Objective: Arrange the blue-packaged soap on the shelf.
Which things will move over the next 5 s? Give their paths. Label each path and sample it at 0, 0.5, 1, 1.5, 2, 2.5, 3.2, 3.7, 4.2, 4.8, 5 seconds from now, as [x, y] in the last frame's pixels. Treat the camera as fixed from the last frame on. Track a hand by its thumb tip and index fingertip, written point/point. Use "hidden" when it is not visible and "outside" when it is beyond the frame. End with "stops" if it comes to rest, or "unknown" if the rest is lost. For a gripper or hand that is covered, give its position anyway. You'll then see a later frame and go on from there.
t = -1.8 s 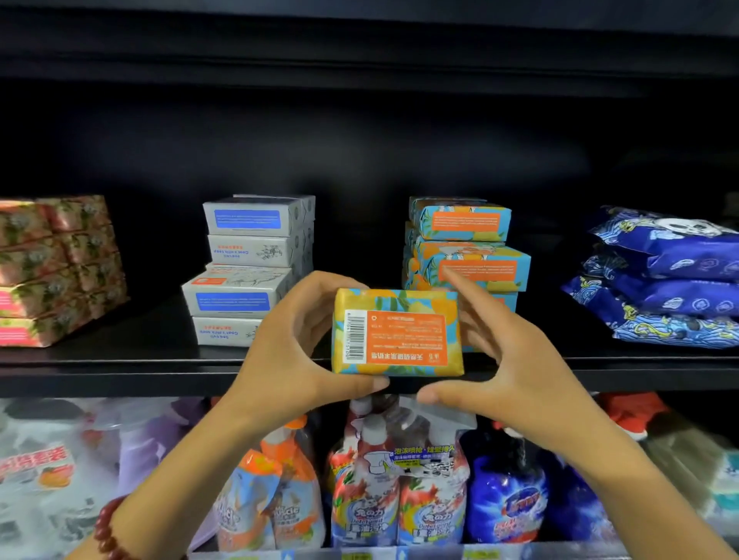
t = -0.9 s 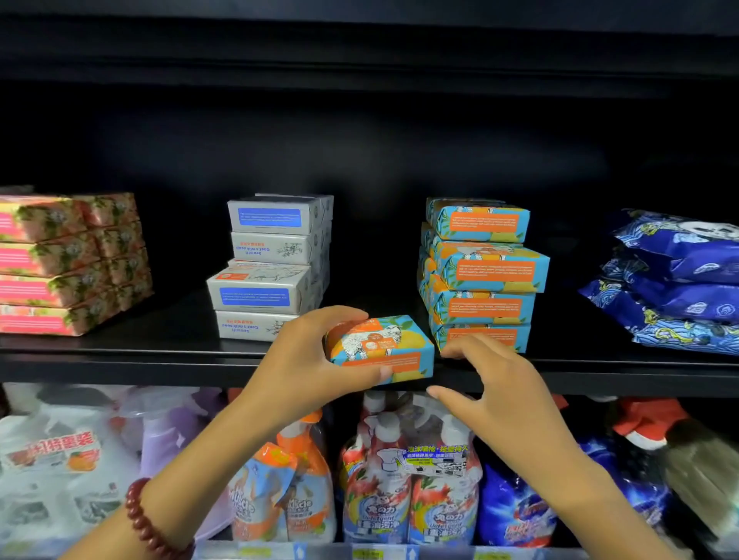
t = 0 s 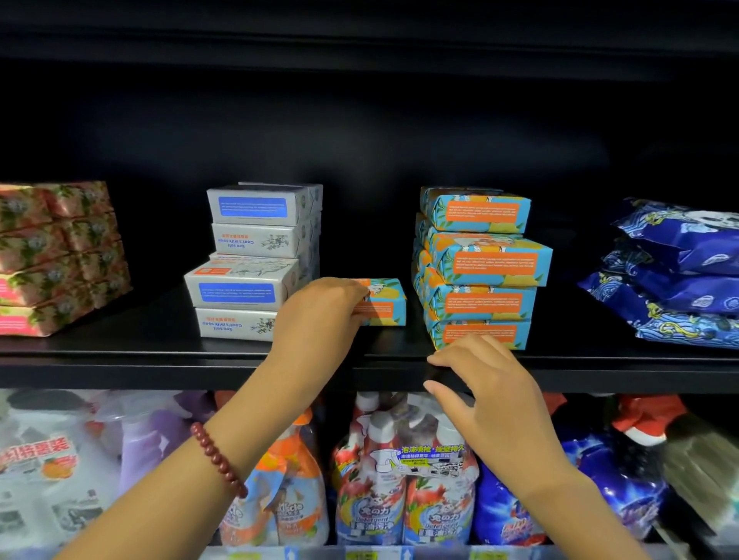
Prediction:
blue and orange soap bar: [491, 260] [484, 259] [462, 291] [428, 311] [429, 318] [420, 323] [371, 259] [382, 272] [380, 273] [374, 270] [374, 270]
left hand: [370, 306]/[369, 277] [386, 348]/[365, 352] [394, 274]/[403, 314] [417, 331]/[406, 295] [419, 371]/[396, 294] [412, 379]/[386, 262] [379, 291]/[339, 237] [380, 284]/[348, 246] [363, 281]/[361, 245] [393, 350]/[385, 352] [398, 349]/[386, 347]
right hand: [426, 391]/[429, 367] [479, 306]/[491, 242] [496, 302]/[494, 269] [437, 335]/[458, 233] [444, 343]/[459, 268] [427, 337]/[435, 271] [421, 355]/[427, 323] [419, 375]/[410, 361] [424, 375]/[411, 363] [469, 331]/[481, 276] [486, 327]/[481, 286]

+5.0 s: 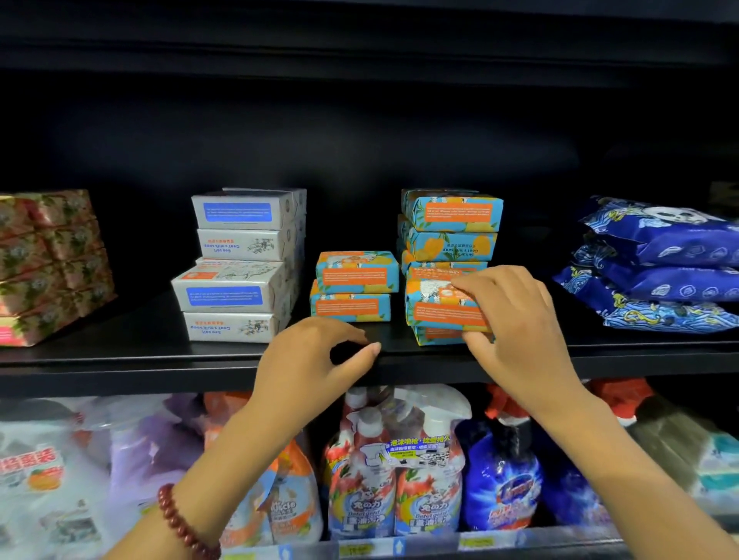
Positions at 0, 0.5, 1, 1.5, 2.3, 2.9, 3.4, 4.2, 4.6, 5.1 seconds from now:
blue and orange soap bar: [450, 305] [397, 314] [419, 318] [416, 328] [404, 331] [364, 221] [360, 246] stops
blue and orange soap bar: [441, 336] [441, 336] [441, 336] [441, 336] [441, 336] [441, 336] [441, 336] [448, 313] [445, 336] [409, 305]
left hand: [382, 343]/[371, 343] [392, 316]/[391, 302] [401, 352]/[379, 278] [409, 369]/[396, 284] [395, 368]/[383, 276] [372, 240]/[339, 186] [358, 250]/[342, 220] [393, 345]/[378, 345] [390, 346]/[377, 348] [407, 283]/[407, 324]
right hand: [465, 320]/[459, 282] [413, 331]/[419, 290] [432, 320]/[437, 280] [409, 384]/[440, 246] [417, 342]/[434, 311] [404, 374]/[407, 346] [410, 370]/[405, 354] [427, 352]/[446, 292] [451, 374]/[449, 319] [440, 313]/[431, 292]

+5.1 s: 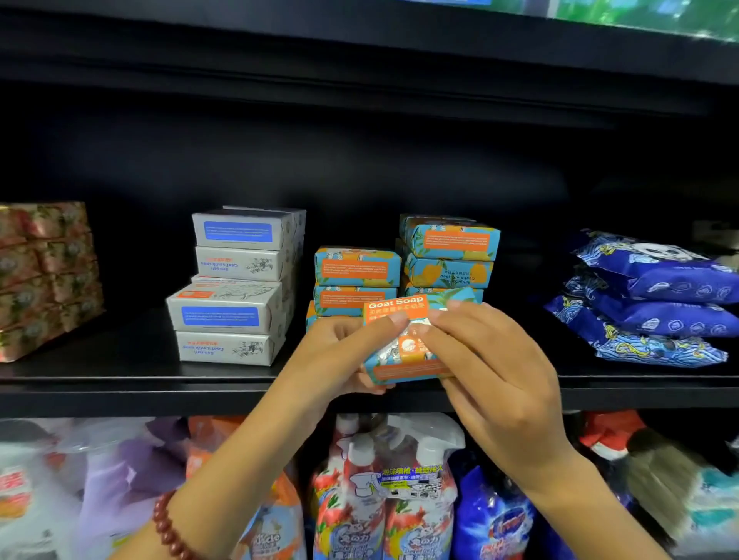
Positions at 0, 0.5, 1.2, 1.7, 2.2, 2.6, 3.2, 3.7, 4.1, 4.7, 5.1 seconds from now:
blue and orange soap bar: [416, 338] [428, 340] [423, 355] [431, 362] [422, 357] [370, 280] [367, 237] [361, 234] stops
blue and orange soap bar: [455, 241] [455, 241] [455, 241] [455, 241] [455, 241] [455, 241] [455, 241] [455, 241] [450, 243] [425, 322] [422, 332]
left hand: [409, 311]/[406, 352] [414, 354]/[402, 315] [424, 412]/[395, 332] [417, 386]/[422, 308] [424, 405]/[403, 324] [383, 315]/[352, 257] [366, 224]/[332, 198] [362, 271]/[351, 250] [394, 363]/[384, 371] [410, 313]/[415, 332] [411, 350]/[404, 319]
right hand: [440, 342]/[433, 321] [427, 359]/[442, 287] [422, 400]/[441, 308] [422, 387]/[439, 326] [449, 369]/[451, 345] [426, 385]/[433, 344] [412, 404]/[415, 374] [460, 311]/[470, 275] [447, 274]/[458, 223] [441, 326]/[446, 305] [425, 358]/[455, 274]

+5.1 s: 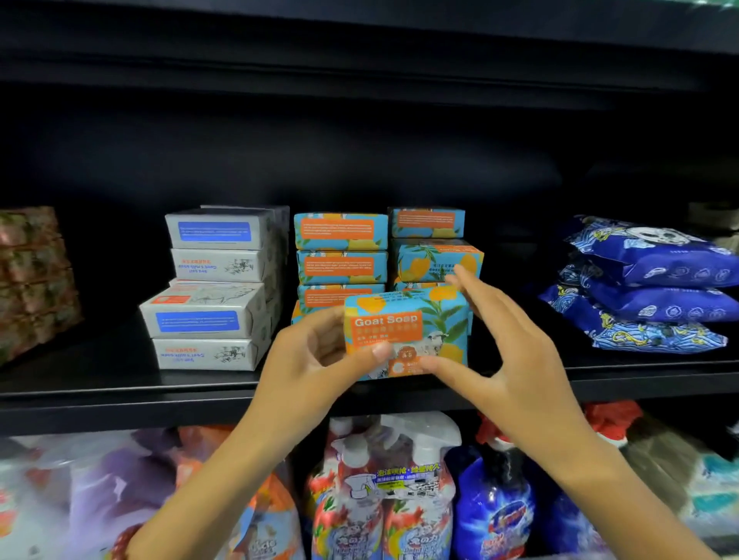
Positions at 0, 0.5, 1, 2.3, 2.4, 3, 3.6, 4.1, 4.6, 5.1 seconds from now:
blue and orange soap bar: [408, 331] [424, 348] [410, 350] [343, 347] [340, 343] [335, 328] [343, 340] stops
blue and orange soap bar: [439, 260] [439, 260] [439, 260] [439, 260] [439, 260] [439, 260] [436, 273] [405, 347] [394, 323] [410, 352]
left hand: [397, 350]/[390, 317] [408, 399]/[399, 328] [400, 381]/[387, 306] [337, 375]/[325, 342] [327, 376]/[320, 340] [338, 343]/[328, 320] [378, 377]/[363, 380] [395, 342]/[391, 348] [372, 336]/[367, 307] [393, 382]/[382, 316]
right hand: [411, 359]/[442, 268] [448, 362]/[457, 327] [419, 372]/[424, 296] [408, 400]/[407, 374] [408, 403]/[407, 374] [415, 360]/[418, 328] [448, 299]/[451, 255] [410, 348]/[409, 332] [407, 343]/[436, 260] [436, 360]/[450, 321]

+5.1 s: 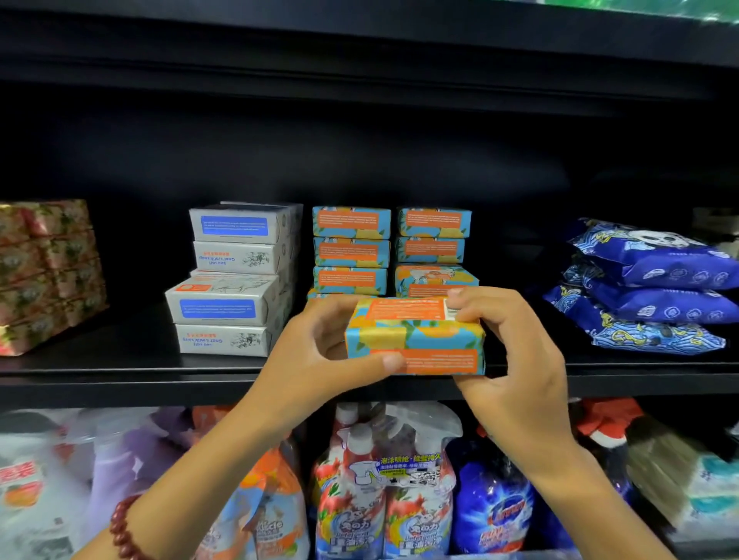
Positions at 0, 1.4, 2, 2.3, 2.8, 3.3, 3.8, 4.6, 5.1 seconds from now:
blue and orange soap bar: [415, 336] [375, 287] [363, 293] [358, 290] stops
blue and orange soap bar: [436, 281] [436, 281] [436, 281] [436, 281] [433, 283] [444, 300] [420, 334] [421, 342] [402, 347]
left hand: [399, 365]/[389, 307] [389, 329]/[351, 275] [357, 312]/[336, 282] [341, 304]/[335, 275] [372, 353]/[363, 355] [375, 360]/[365, 366] [405, 336]/[398, 343] [415, 376]/[387, 300] [407, 385]/[378, 305]
right hand: [439, 349]/[453, 311] [419, 353]/[430, 315] [405, 381]/[410, 367] [405, 381]/[410, 368] [424, 308]/[438, 257] [451, 323]/[450, 284] [433, 340]/[432, 329] [441, 357]/[438, 320] [411, 375]/[431, 283]

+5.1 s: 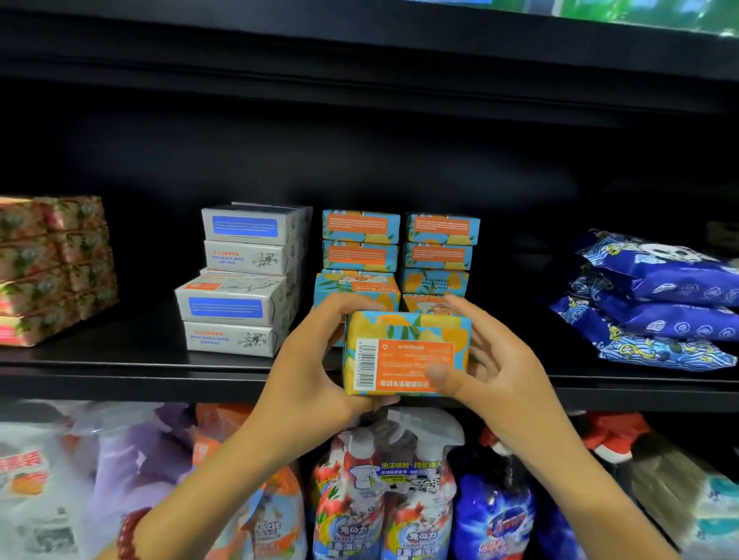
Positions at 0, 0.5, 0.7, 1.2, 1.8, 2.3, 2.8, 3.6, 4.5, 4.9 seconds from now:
blue and orange soap bar: [408, 353] [425, 343] [412, 358] [370, 258] [363, 266] stops
blue and orange soap bar: [430, 304] [430, 304] [430, 304] [430, 304] [430, 304] [447, 318] [447, 340] [431, 320] [426, 356] [439, 349]
left hand: [411, 391]/[384, 310] [402, 388]/[379, 295] [407, 402]/[390, 323] [381, 268]/[350, 232] [356, 273]/[346, 239] [399, 368]/[386, 370] [399, 368]/[385, 368] [404, 347]/[398, 304] [398, 368]/[403, 307] [400, 380]/[389, 310]
right hand: [416, 381]/[438, 290] [419, 375]/[452, 326] [433, 372]/[439, 339] [413, 402]/[421, 363] [418, 407]/[424, 372] [426, 332]/[434, 291] [427, 361]/[441, 303] [422, 354]/[454, 273] [431, 376]/[437, 300] [445, 358]/[454, 325]

